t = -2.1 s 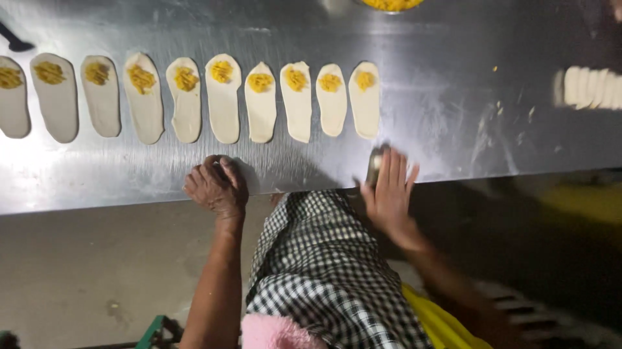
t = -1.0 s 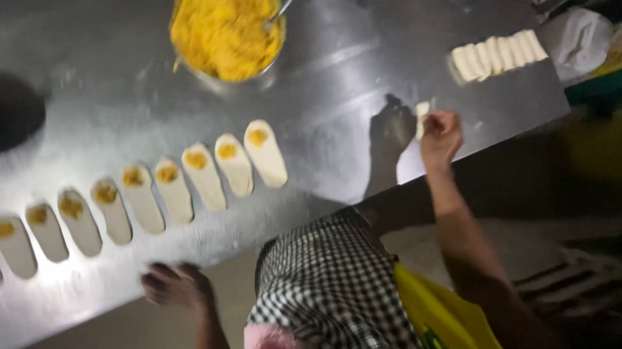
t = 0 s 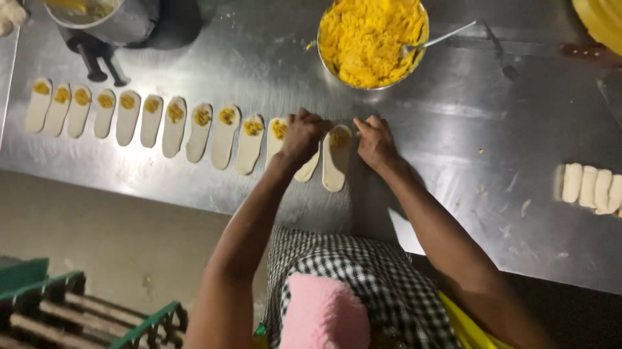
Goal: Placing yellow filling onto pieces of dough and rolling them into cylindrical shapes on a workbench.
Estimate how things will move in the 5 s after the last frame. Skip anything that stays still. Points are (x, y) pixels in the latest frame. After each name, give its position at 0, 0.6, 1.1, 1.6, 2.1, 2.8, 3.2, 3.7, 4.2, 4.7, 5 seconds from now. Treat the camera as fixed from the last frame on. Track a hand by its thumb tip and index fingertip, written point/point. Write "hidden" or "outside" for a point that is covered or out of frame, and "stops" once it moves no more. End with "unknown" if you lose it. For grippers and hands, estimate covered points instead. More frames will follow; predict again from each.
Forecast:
dough piece with yellow filling: (336, 158) (347, 160) (350, 154) (343, 153) (338, 154) (331, 168) (316, 163) (316, 155) (308, 147) (276, 177) (298, 121)
left hand: (321, 129)/(332, 125) (336, 136)/(347, 125) (330, 155)/(338, 142) (339, 143)/(333, 133) (341, 175)/(341, 158) (199, 181)/(195, 180) (203, 176)/(196, 174) (205, 168)/(200, 165) stops
right hand: (363, 133)/(356, 123) (360, 132)/(359, 125) (364, 165)/(359, 153) (350, 143)/(356, 138) (350, 170)/(345, 160) (340, 119)/(346, 112) (334, 118)/(342, 126) (338, 114)/(345, 127) (338, 119)/(345, 128) (295, 215)/(319, 192) (341, 96)/(372, 81)

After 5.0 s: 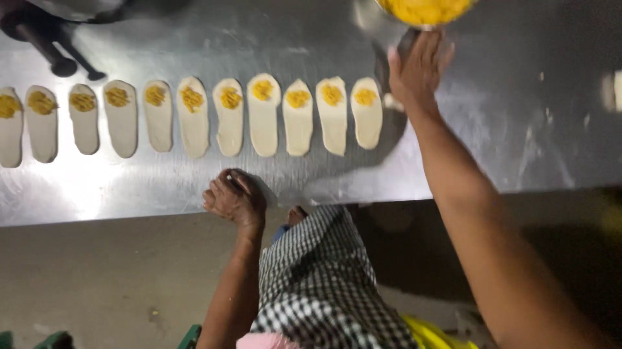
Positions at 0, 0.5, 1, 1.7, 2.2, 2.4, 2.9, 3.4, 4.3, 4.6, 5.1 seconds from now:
dough piece with yellow filling: (394, 102) (591, 145) outside outside stops
dough piece with yellow filling: (366, 113) (366, 113) (366, 113) (363, 154) (372, 146) (376, 147) (369, 133) (356, 153) (348, 144) (341, 144) (336, 174)
left hand: (239, 174)/(229, 171) (242, 183)/(234, 180) (290, 179)/(259, 181) (355, 121)/(355, 117) (361, 137)/(351, 118) (369, 132)/(362, 113) (371, 153)/(365, 132) (218, 206)/(204, 200) (191, 191)/(182, 191) (189, 191)/(185, 190) (201, 192)/(191, 190)
right hand: (390, 61)/(427, 36) (475, 149)/(486, 138) (599, 103)/(598, 98) (375, 115)/(372, 111) (389, 132)/(392, 111) (379, 126)/(388, 118) (382, 153)/(375, 146) (336, 93)/(345, 93) (340, 94)/(352, 103) (335, 106)/(348, 120) (326, 174)/(355, 146)

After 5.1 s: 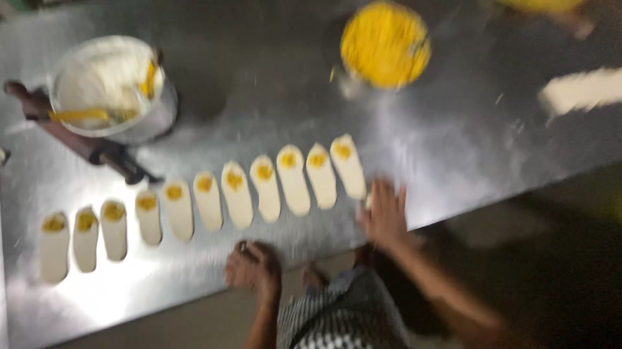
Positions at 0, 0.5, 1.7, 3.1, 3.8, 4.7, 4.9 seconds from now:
dough piece with yellow filling: (371, 200) (369, 166) (563, 108) stops
dough piece with yellow filling: (348, 168) (348, 168) (348, 168) (371, 178) (361, 164) (359, 186) (355, 192)
left hand: (252, 243)/(242, 243) (247, 244)/(240, 244) (362, 341)/(352, 330) (355, 175)/(355, 165) (372, 188)/(364, 168) (226, 239)/(216, 239) (227, 239)/(216, 239)
right hand: (358, 207)/(377, 179) (361, 136)/(380, 112) (569, 117)/(584, 108) (391, 176)/(382, 166) (376, 182)/(370, 174) (336, 143)/(345, 143) (335, 146)/(341, 148)

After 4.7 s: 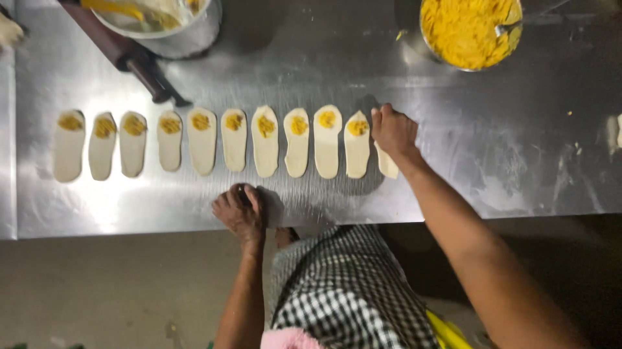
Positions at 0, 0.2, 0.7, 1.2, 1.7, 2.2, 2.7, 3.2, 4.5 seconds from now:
dough piece with yellow filling: (387, 162) (385, 168) (384, 162) (386, 165) (384, 161) (390, 206) (415, 171) (442, 135) (442, 137)
dough piece with yellow filling: (357, 144) (357, 144) (357, 144) (357, 144) (357, 144) (357, 144) (357, 144) (357, 144) (378, 153)
left hand: (246, 186)/(237, 183) (248, 185)/(237, 183) (252, 185)/(241, 183) (251, 182)/(243, 181) (253, 177)/(247, 177) (251, 180)/(244, 180) (257, 180)/(249, 179) (330, 152)/(334, 138) (378, 120)/(378, 122)
right hand: (375, 112)/(384, 114) (375, 116)/(380, 119) (372, 115)/(377, 125) (374, 128)/(382, 143) (372, 131)/(385, 147) (367, 226)/(387, 200) (365, 168)/(390, 141) (450, 139)/(459, 134) (399, 121)/(392, 117)

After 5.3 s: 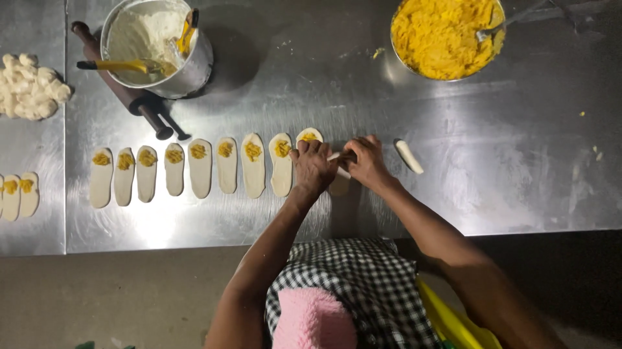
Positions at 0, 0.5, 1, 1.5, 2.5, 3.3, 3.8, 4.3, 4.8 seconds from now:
dough piece with yellow filling: (339, 170) (340, 161) (332, 165) (323, 172) (341, 177) (336, 174) (332, 212) (366, 178) (400, 143)
left hand: (337, 160)/(329, 152) (341, 175)/(338, 156) (293, 217)/(287, 193) (186, 202)/(182, 201) (194, 203)/(189, 202) (192, 195)/(187, 192) (188, 193)/(183, 191) (189, 193)/(184, 189) (209, 202)/(200, 196)
right hand: (349, 159)/(348, 153) (353, 176)/(347, 160) (345, 139)/(346, 128) (311, 127)/(317, 121) (313, 140)/(323, 148) (304, 147)/(315, 152) (286, 231)/(307, 205) (304, 156)/(324, 128) (381, 152)/(387, 145)

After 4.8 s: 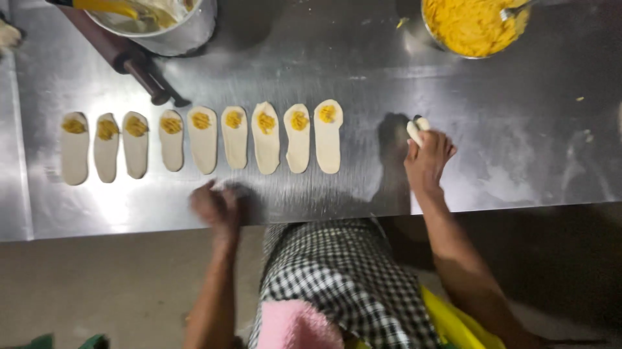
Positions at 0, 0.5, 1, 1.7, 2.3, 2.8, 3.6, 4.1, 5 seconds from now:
dough piece with yellow filling: (328, 137) (338, 149) (346, 148) (343, 150) (341, 149) (323, 150) (328, 150) (325, 158) (321, 155)
left hand: (225, 190)/(216, 184) (334, 114)/(342, 108) (340, 128)/(343, 121) (343, 131)/(339, 125) (293, 183)/(295, 173) (184, 191)/(178, 191) (189, 189)/(185, 185) (193, 190)/(185, 190) (185, 186)/(180, 188)
right hand: (411, 142)/(421, 134) (355, 112)/(350, 105) (367, 133)/(360, 131) (353, 132)/(356, 127) (336, 97)/(339, 92) (306, 93)/(315, 94) (310, 105)/(318, 116) (306, 118)/(318, 127) (304, 128)/(315, 139)

